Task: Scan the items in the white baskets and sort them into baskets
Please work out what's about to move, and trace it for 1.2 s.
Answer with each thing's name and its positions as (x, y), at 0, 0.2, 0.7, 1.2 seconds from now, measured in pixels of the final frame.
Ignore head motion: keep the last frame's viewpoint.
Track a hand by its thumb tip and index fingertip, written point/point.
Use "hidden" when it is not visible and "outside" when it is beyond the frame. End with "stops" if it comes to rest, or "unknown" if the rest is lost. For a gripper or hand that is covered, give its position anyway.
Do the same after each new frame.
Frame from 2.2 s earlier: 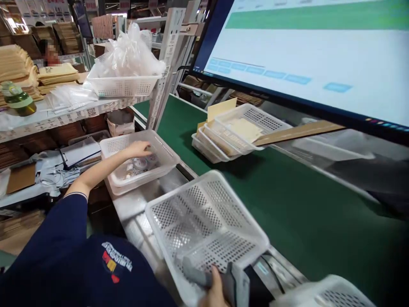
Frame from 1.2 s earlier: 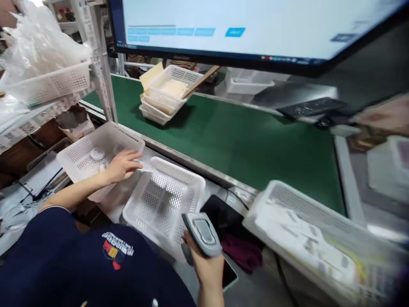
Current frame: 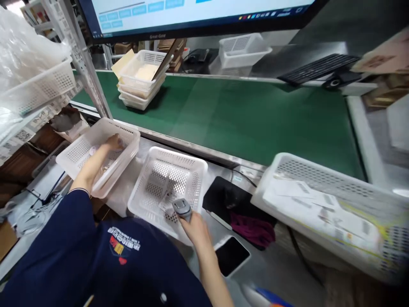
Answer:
gray handheld barcode scanner: (182, 209) (178, 200) (169, 195) (174, 208)
small round clear container: (119, 142) (125, 130) (160, 168) (153, 192)
left hand: (122, 148)/(118, 135) (127, 138)/(123, 121) (156, 180)/(165, 161) (108, 148)/(99, 144)
right hand: (180, 215)/(183, 216) (175, 207)/(177, 202) (172, 210)/(172, 196) (174, 218)/(175, 213)

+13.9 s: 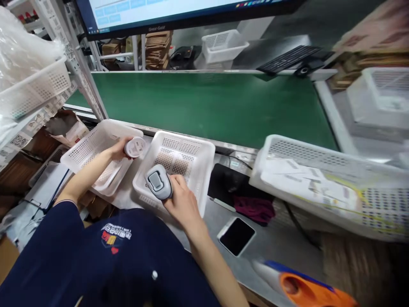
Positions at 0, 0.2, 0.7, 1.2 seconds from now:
gray handheld barcode scanner: (158, 182) (164, 178) (174, 193) (169, 164)
small round clear container: (134, 148) (152, 155) (158, 178) (158, 178)
small round clear container: hidden hidden (126, 145) (155, 139)
left hand: (134, 135)/(139, 148) (154, 145)/(156, 156) (129, 148)/(128, 141) (154, 127)/(157, 139)
right hand: (165, 195)/(161, 178) (170, 192)/(167, 172) (175, 203)/(174, 198) (173, 177)/(175, 158)

